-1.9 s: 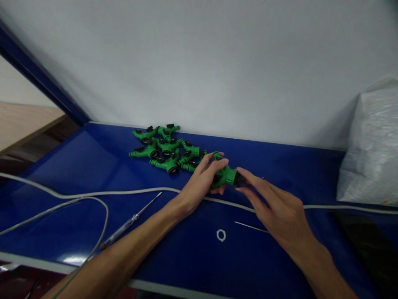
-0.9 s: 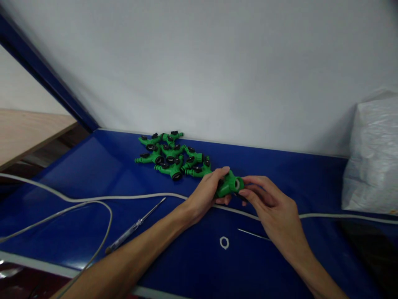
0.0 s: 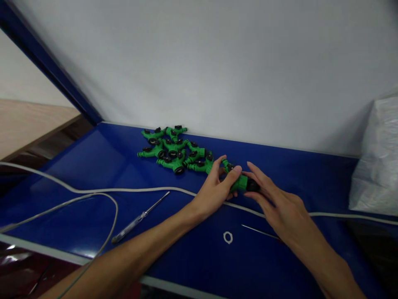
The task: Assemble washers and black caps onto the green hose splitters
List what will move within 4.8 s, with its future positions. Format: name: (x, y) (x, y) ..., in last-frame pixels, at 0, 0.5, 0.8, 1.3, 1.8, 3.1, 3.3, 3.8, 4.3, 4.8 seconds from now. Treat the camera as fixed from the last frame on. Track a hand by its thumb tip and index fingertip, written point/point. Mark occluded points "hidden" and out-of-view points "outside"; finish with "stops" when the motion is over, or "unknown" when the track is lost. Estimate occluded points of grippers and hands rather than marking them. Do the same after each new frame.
green hose splitter: (236, 179) (245, 188) (244, 188) (239, 182) (238, 183) (235, 184) (236, 184) (234, 183) (233, 181) (231, 184)
black threaded cap: (252, 185) (262, 193) (260, 194) (254, 185) (254, 186) (250, 188) (251, 188) (247, 188) stops
left hand: (241, 167)/(229, 156) (250, 170)/(245, 163) (248, 169)/(248, 166) (245, 163)/(246, 175) (244, 163)/(241, 178) (243, 166)/(237, 180) (245, 166)/(238, 180) (244, 166)/(234, 182) (245, 167)/(239, 178) (244, 166)/(234, 180)
right hand: (250, 191)/(246, 164) (254, 196)/(258, 188) (261, 188)/(251, 180) (260, 186)/(252, 180) (259, 186)/(254, 181) (258, 188)/(252, 187) (259, 189)/(253, 182) (249, 196)/(244, 185) (250, 195)/(245, 182) (249, 191)/(241, 184)

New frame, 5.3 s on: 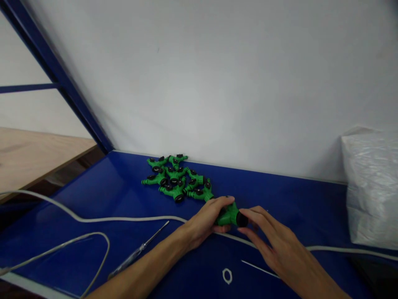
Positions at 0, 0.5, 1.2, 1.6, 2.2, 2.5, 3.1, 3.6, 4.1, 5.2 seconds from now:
left hand: (236, 195)/(233, 209) (238, 197)/(236, 206) (236, 198)/(238, 206) (237, 199)/(237, 198) (237, 199)/(238, 199) (237, 197)/(238, 210) (240, 200)/(241, 205) (239, 200)/(239, 203) (237, 200)/(234, 216) (238, 198)/(239, 198)
right hand: (245, 228)/(238, 214) (246, 230)/(235, 216) (244, 230)/(237, 217) (238, 226)/(245, 222) (238, 225)/(243, 220) (244, 231)/(239, 213) (240, 225)/(244, 220) (239, 224)/(247, 224) (245, 232)/(240, 215) (242, 225)/(245, 219)

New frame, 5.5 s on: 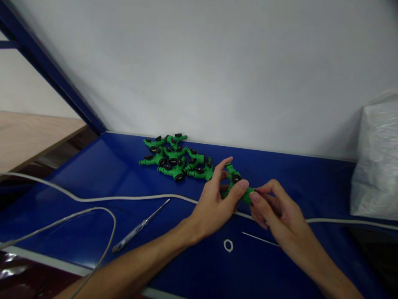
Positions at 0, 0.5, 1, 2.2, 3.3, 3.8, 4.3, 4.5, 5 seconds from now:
green hose splitter: (239, 186) (235, 196) (237, 191) (236, 194) (234, 197) (238, 188) (236, 194) (234, 195) (236, 185)
black threaded cap: (256, 199) (251, 198) (252, 195) (253, 197) (251, 199) (254, 195) (252, 196) (251, 197) (251, 192)
left hand: (247, 180)/(233, 159) (243, 176)/(244, 189) (243, 175)/(238, 172) (243, 176)/(244, 180) (241, 180)/(240, 193) (243, 177)/(234, 164) (242, 176)/(243, 181) (242, 178)/(242, 190) (244, 175)/(231, 159)
right hand: (251, 193)/(257, 202) (247, 206)/(245, 192) (244, 199)/(250, 200) (247, 202)/(246, 192) (247, 206)/(246, 193) (249, 195)/(251, 197) (247, 201)/(248, 192) (247, 203)/(246, 191) (252, 184)/(254, 195)

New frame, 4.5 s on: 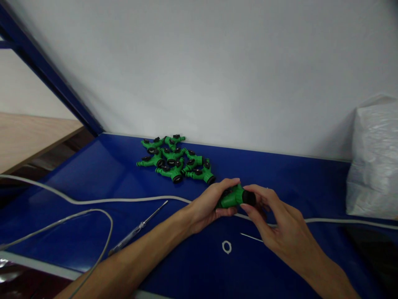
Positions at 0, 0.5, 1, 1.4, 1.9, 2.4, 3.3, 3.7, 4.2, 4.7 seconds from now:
green hose splitter: (233, 196) (234, 186) (236, 198) (232, 190) (228, 194) (232, 192) (222, 182) (224, 181) (237, 173) (234, 177)
black threaded cap: (249, 198) (249, 193) (250, 191) (247, 185) (242, 187) (242, 189) (230, 183) (231, 187) (244, 179) (238, 184)
white washer: (227, 247) (227, 247) (227, 247) (227, 247) (224, 248) (251, 244) (232, 184) (234, 187) (242, 180) (237, 184)
left hand: (240, 178)/(241, 191) (242, 176)/(229, 160) (238, 176)/(247, 185) (234, 171)/(246, 178) (234, 173)/(248, 183) (240, 173)/(251, 177) (228, 163)/(235, 167) (229, 163)/(232, 166) (238, 178)/(232, 162) (235, 186)/(232, 166)
right hand: (245, 204)/(244, 191) (250, 185)/(252, 196) outside/(109, 253) outside/(152, 281) (225, 249)/(214, 245) (249, 248)/(252, 251) (233, 183)/(229, 176) (235, 186)/(230, 173) (247, 176)/(242, 168) (237, 185)/(235, 175)

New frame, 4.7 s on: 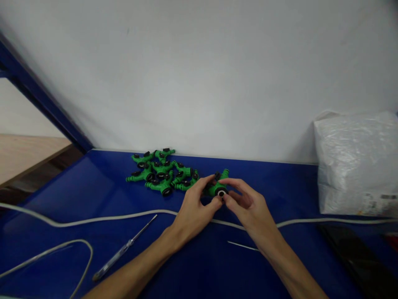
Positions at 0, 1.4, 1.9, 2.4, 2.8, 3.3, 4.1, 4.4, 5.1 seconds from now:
left hand: (219, 195)/(218, 176) (221, 189)/(216, 174) (222, 188)/(218, 175) (221, 188)/(218, 175) (220, 188)/(218, 176) (220, 188)/(218, 175) (218, 182)/(221, 171) (214, 179)/(216, 169) (214, 178)/(212, 166)

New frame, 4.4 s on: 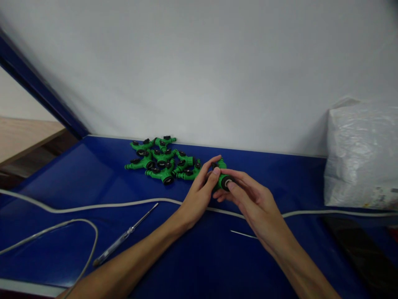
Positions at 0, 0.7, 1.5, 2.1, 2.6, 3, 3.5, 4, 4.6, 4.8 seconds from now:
left hand: (219, 167)/(220, 158) (220, 167)/(216, 154) (220, 168)/(220, 156) (220, 168)/(219, 157) (217, 164)/(224, 159) (219, 171)/(223, 161) (225, 185)/(233, 172) (225, 182)/(230, 180) (229, 179)/(233, 175) (229, 180)/(233, 174)
right hand: (227, 182)/(219, 172) (230, 180)/(221, 171) (227, 181)/(220, 170) (226, 182)/(219, 172) (216, 189)/(215, 168) (220, 185)/(223, 170) (223, 189)/(217, 173) (224, 188)/(214, 173) stops

